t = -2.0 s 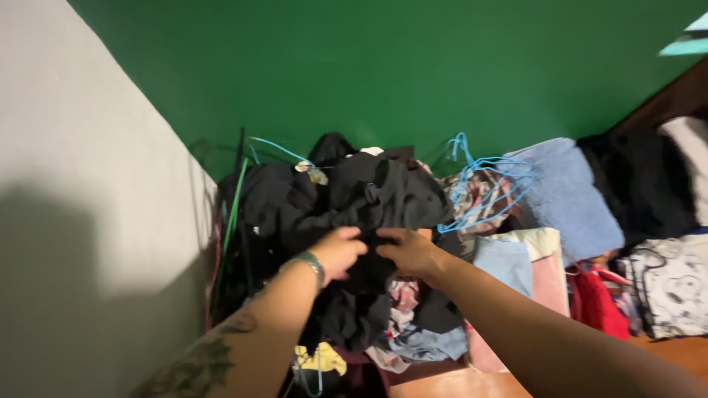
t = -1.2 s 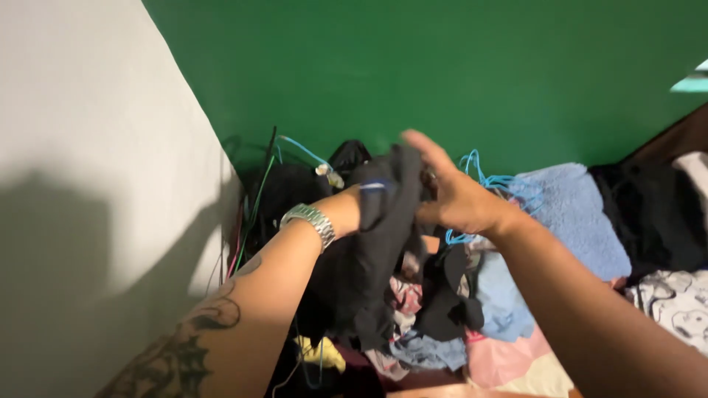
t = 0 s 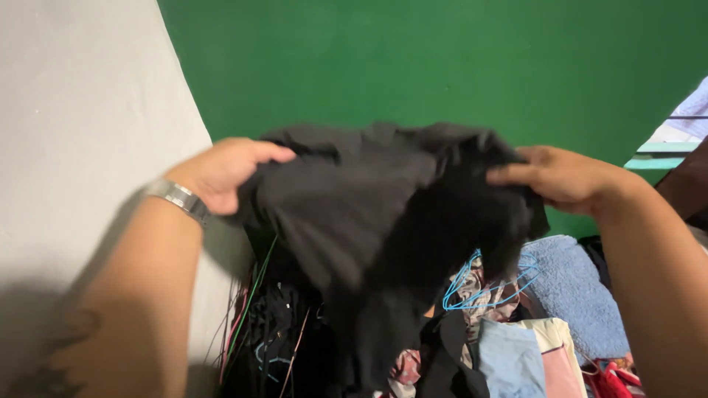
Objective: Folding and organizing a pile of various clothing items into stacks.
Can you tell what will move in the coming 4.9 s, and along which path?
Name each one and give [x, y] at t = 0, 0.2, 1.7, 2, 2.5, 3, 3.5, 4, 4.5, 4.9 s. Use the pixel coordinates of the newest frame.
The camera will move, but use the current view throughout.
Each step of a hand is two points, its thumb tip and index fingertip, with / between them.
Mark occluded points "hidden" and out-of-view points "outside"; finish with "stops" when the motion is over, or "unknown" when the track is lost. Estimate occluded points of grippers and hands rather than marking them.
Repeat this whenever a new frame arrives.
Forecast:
plain black T-shirt: [382, 216] [384, 200] [391, 226] [386, 236] [382, 220] [396, 204] [389, 222] [408, 248] [400, 247] [402, 254]
left hand: [284, 146]/[297, 145] [247, 118]/[284, 133] [263, 151]/[266, 143] [253, 148]/[252, 135] [257, 162]/[248, 149] [255, 137]/[259, 127] [262, 165]/[245, 159] [277, 149]/[283, 140] [294, 201]/[312, 190] [253, 160]/[265, 163]
right hand: [507, 163]/[504, 165] [522, 137]/[497, 130] [551, 165]/[537, 159] [530, 187]/[515, 189] [536, 178]/[534, 173] [569, 159]/[560, 151] [543, 181]/[551, 174] [580, 147]/[552, 151] [515, 193]/[497, 200] [572, 146]/[551, 146]

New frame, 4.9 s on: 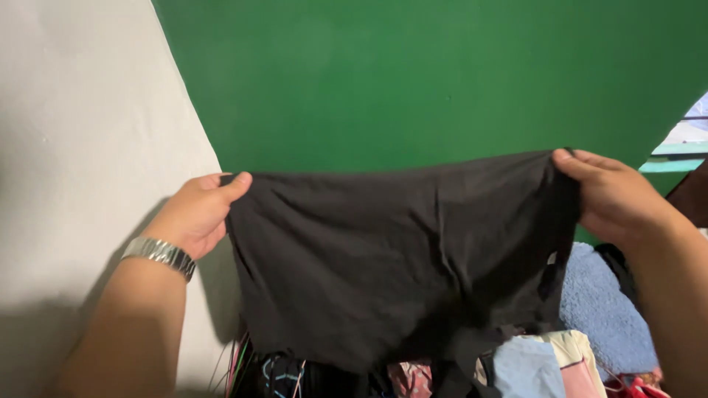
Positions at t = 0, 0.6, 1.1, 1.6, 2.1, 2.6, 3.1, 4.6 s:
plain black T-shirt: [398, 260] [374, 244] [375, 245] [385, 233] [403, 213] [396, 253] [363, 265] [421, 218]
left hand: [246, 172]/[258, 174] [409, 175]/[402, 158] [381, 164]/[373, 168] [337, 157]/[351, 138] [322, 142]/[357, 130] [408, 180]/[423, 176] [378, 182]/[390, 173] [291, 145]/[293, 131]
right hand: [563, 145]/[542, 146] [419, 173]/[403, 165] [427, 209]/[433, 186] [457, 198]/[471, 193] [592, 130]/[593, 121] [434, 166]/[428, 166] [421, 273]/[422, 253] [598, 229]/[507, 193]

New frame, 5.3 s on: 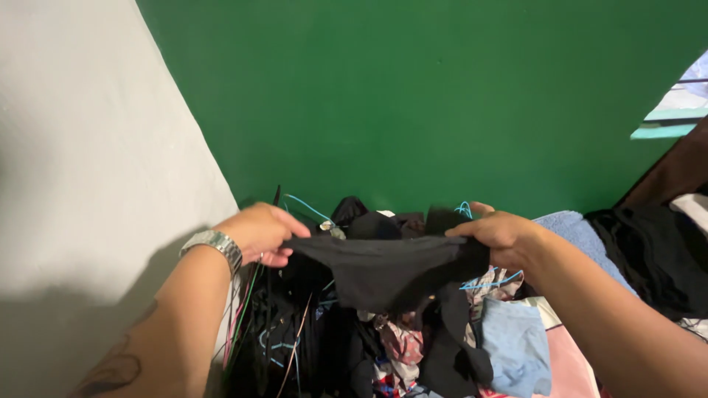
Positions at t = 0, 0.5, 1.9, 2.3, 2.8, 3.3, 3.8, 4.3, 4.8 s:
plain black T-shirt: [387, 265] [354, 285] [406, 278] [386, 267] [389, 268] [530, 297] outside outside outside
left hand: [288, 233]/[307, 229] [321, 248]/[305, 229] [391, 219]/[414, 237] [369, 225]/[389, 233] [337, 221]/[359, 235] [502, 259]/[526, 308] outside outside outside
right hand: [454, 227]/[458, 207] [401, 299]/[411, 263] [396, 220]/[396, 222] [417, 219]/[418, 209] [449, 241]/[432, 241] [554, 353]/[551, 311] outside outside outside

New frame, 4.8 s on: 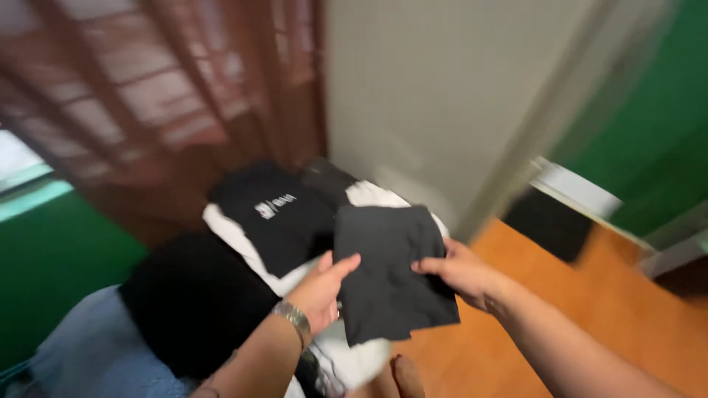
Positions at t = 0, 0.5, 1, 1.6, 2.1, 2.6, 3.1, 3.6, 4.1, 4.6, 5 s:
plain black T-shirt: [391, 271] [277, 199] [265, 205] [265, 205] hidden hidden hidden hidden hidden hidden hidden
left hand: [358, 258]/[358, 252] [241, 197]/[200, 200] [241, 242]/[242, 243] outside unknown
right hand: [417, 268]/[412, 255] [306, 169]/[303, 152] [272, 210]/[266, 212] outside outside unknown

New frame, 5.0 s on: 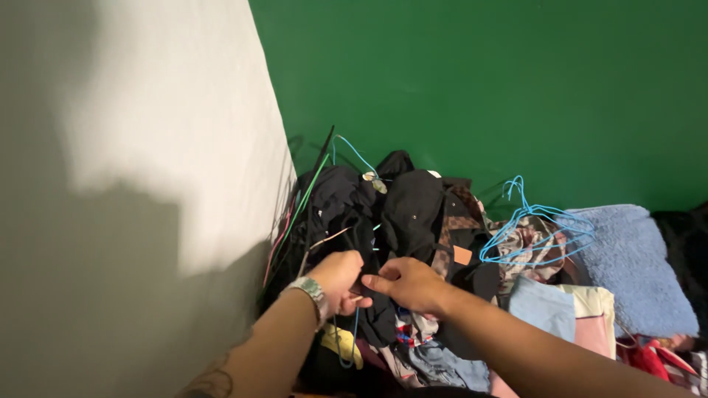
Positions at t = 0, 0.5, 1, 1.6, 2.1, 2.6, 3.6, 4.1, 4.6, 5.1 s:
black top with blue print: [356, 252] [368, 259] [400, 259] [409, 264] [405, 290] [463, 170] [413, 221] [428, 200] [432, 154] [424, 157]
pale pink wire hanger: [310, 254] [305, 260] [319, 251] [323, 263] [359, 251] [316, 267] [328, 259] [344, 248] stops
left hand: [358, 263]/[364, 272] [370, 295]/[364, 271] [364, 255]/[365, 263] [371, 282]/[370, 291] [368, 225]/[373, 228] [304, 254]/[305, 250] [378, 197]/[393, 177] [367, 169]/[359, 164] [360, 117]/[381, 108] [345, 118]/[359, 104]
right hand: [368, 277]/[380, 280] [398, 260]/[399, 262] [431, 243]/[424, 245] [438, 262]/[421, 245] [412, 285]/[406, 280] [556, 60]/[546, 63] [507, 141]/[501, 131] [535, 117]/[521, 106] [585, 81]/[572, 65] [483, 172]/[459, 166]

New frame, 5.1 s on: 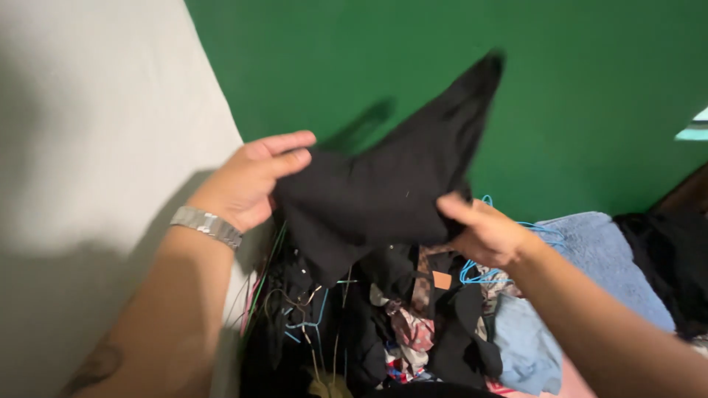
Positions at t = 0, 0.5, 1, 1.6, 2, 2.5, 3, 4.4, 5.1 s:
black top with blue print: [387, 188] [385, 238] [399, 220] [399, 217] [407, 205] [397, 212] [399, 207] [417, 224] [574, 263]
left hand: [303, 156]/[316, 139] [299, 186]/[302, 186] [319, 202]/[318, 185] [313, 203]/[301, 196] [306, 180]/[318, 158] [320, 207]/[317, 188] [312, 198]/[314, 176] [362, 215]/[365, 217] [492, 239]/[513, 257]
right hand: [445, 198]/[422, 193] [478, 203]/[471, 199] [497, 206]/[489, 184] [496, 211]/[489, 195] [508, 174]/[496, 154] [493, 200]/[482, 186] [525, 178]/[518, 158] [479, 197]/[469, 170] [620, 275]/[606, 179]

